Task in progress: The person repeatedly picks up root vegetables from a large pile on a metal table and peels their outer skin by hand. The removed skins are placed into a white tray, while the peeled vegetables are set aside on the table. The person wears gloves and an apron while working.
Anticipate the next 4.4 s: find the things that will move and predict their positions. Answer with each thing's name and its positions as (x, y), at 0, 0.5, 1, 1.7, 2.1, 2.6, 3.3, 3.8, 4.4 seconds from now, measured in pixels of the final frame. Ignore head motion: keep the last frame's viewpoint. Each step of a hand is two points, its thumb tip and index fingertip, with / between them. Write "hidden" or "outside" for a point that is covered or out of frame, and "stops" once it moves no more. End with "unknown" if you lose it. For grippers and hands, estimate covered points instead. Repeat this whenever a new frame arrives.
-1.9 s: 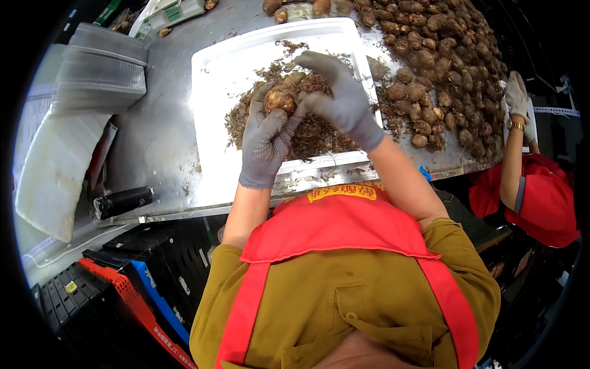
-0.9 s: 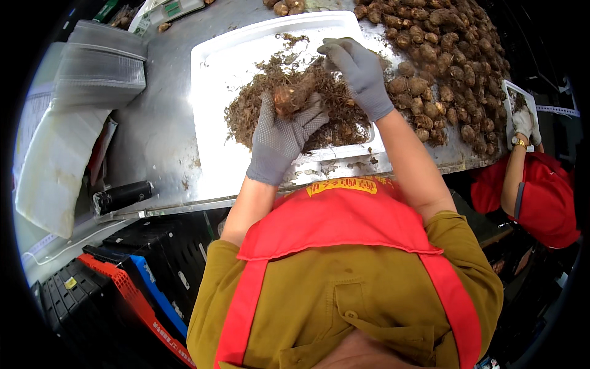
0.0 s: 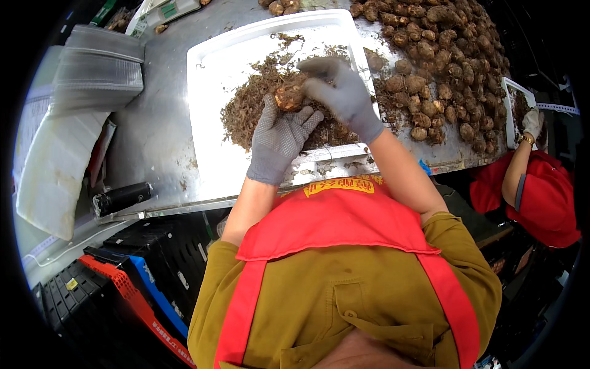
small tapered brown taro: (292, 94) (293, 97) (301, 93) (217, 19) stops
oblong brown taro: (374, 61) (374, 61) (374, 61) (370, 59) (371, 56) (347, 83) (335, 77) (302, 75) (308, 78)
left hand: (265, 98)/(291, 88) (267, 100)/(303, 87) (281, 89)/(303, 85) (279, 13)/(290, 18) (337, 64)/(334, 51) (347, 88)/(337, 61) (326, 87)/(321, 61) (282, 79)/(307, 73) (311, 94)/(308, 75)
right hand: (306, 82)/(303, 73) (331, 57)/(324, 65) (327, 67)/(325, 79) (369, 68)/(381, 58) (365, 72)/(371, 56) (372, 63)/(348, 65) (333, 97)/(338, 98) (328, 85)/(337, 86) (306, 90)/(309, 93)

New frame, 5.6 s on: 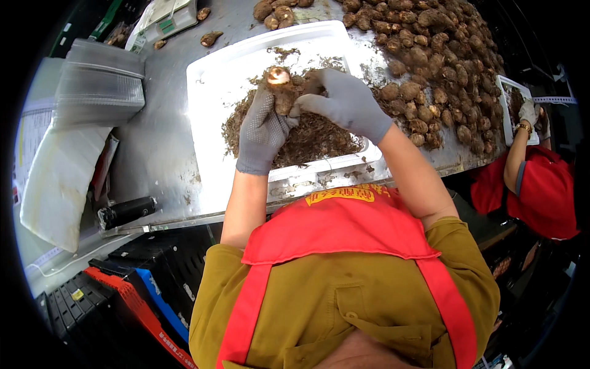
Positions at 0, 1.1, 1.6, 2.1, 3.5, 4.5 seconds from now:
oblong brown taro: (281, 88) (276, 86) (278, 90) (289, 99) (302, 93) (281, 92)
left hand: (263, 91)/(278, 77) (254, 90)/(266, 76) (255, 94)/(270, 82) (270, 93)/(297, 85) (299, 93)/(296, 78) (263, 79)/(288, 83)
right hand: (304, 97)/(312, 94) (308, 107)/(315, 103) (313, 96)/(322, 99) (303, 81)/(297, 76) (314, 73)/(312, 77) (297, 110)/(304, 105)

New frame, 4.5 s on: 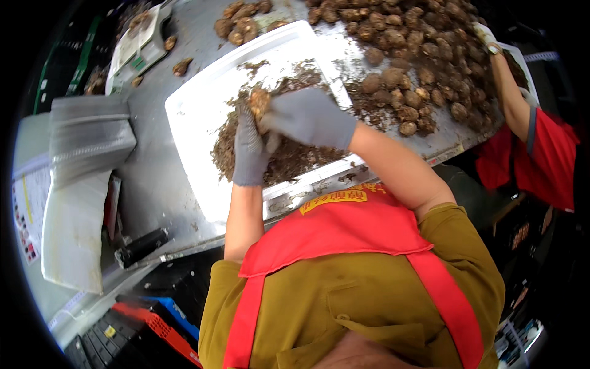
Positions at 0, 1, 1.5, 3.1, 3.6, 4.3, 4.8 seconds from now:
oblong brown taro: (260, 106) (200, 56) stops
large plump brown taro: (392, 77) (392, 77) (388, 82) (272, 125) (264, 146) (257, 139) (242, 145)
left hand: (233, 105)/(260, 100) (245, 57)/(252, 55) (296, 96)/(303, 89) (276, 135)/(267, 102) (257, 140)/(277, 115) (257, 133)/(255, 110) (256, 146)/(243, 108)
right hand: (269, 132)/(277, 122) (394, 83)/(394, 68) (384, 85)/(397, 72) (309, 117)/(305, 113) (282, 129)/(275, 120) (274, 116)/(265, 116) (253, 122)/(251, 119)

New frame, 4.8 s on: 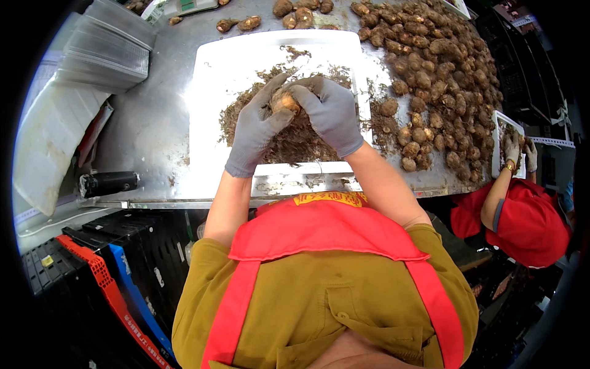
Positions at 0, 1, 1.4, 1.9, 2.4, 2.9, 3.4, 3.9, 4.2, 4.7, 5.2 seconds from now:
large plump brown taro: (288, 101) (276, 99) (279, 99) (282, 100) (286, 103) (283, 101) (282, 98) (290, 104) (285, 99) (290, 100) (290, 103)
left hand: (293, 111)/(284, 79) (269, 104)/(272, 80) (285, 117)/(266, 77) (288, 120)/(265, 76) (291, 127)/(266, 75) (282, 116)/(266, 77) (277, 113)/(275, 83) (280, 113)/(282, 86) (273, 108)/(278, 83) (277, 107)/(285, 84) (272, 108)/(287, 86)
right hand: (295, 91)/(292, 89) (286, 102)/(281, 89) (302, 88)/(303, 89) (313, 74)/(314, 79) (313, 75)/(312, 76) (318, 73)/(321, 77) (305, 85)/(313, 92) (299, 77)/(299, 78) (300, 99)/(308, 95) (313, 89)/(309, 78) (325, 81)/(323, 90)

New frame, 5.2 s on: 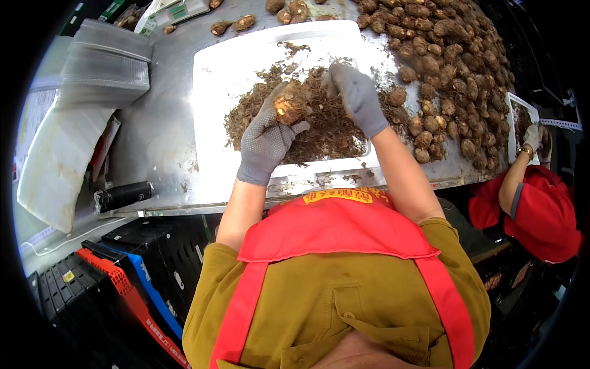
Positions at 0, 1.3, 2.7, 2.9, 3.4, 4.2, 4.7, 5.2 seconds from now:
large plump brown taro: (291, 103) (286, 102) (296, 116) (294, 111) (293, 100) (303, 100) stops
left hand: (272, 112)/(286, 86) (259, 96)/(294, 96) (298, 119)/(280, 79) (301, 124)/(276, 76) (296, 113)/(280, 82) (291, 114)/(288, 96) (288, 110)/(284, 101) (291, 106)/(287, 98)
right hand: (325, 76)/(325, 86) (306, 89)/(309, 86) (308, 90)/(307, 92) (327, 79)/(326, 96) (320, 94)/(301, 87) (305, 112)/(295, 94) (302, 112)/(304, 84) (299, 117)/(307, 81)

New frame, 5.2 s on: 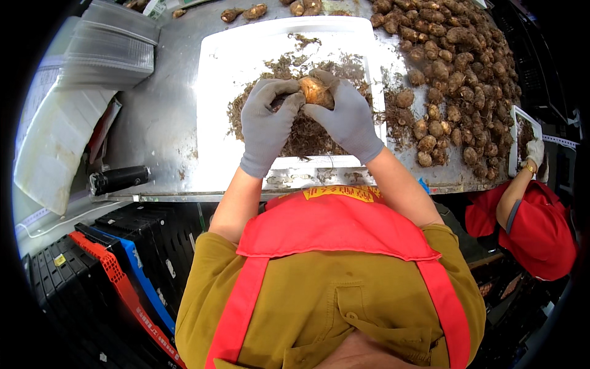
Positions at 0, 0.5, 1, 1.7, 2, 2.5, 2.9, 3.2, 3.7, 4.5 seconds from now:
large plump brown taro: (314, 92) (314, 93) (310, 96) (295, 87) (307, 90) (302, 87) (307, 87) (302, 84) (310, 79) (300, 70)
left hand: (299, 98)/(295, 89) (298, 107)/(294, 101) (293, 92)/(304, 85) (279, 97)/(289, 70) (306, 106)/(297, 72) (305, 103)/(287, 62) (307, 106)/(298, 73) (296, 102)/(287, 71) (299, 87)/(307, 70) (280, 68)/(308, 70)
right hand: (306, 110)/(317, 74) (308, 108)/(315, 82) (304, 111)/(313, 79) (336, 74)/(328, 80) (330, 65)/(322, 71) (327, 79)/(328, 80) (338, 66)/(340, 75) (342, 78)/(349, 90) (334, 78)/(328, 72) (340, 87)/(340, 94)

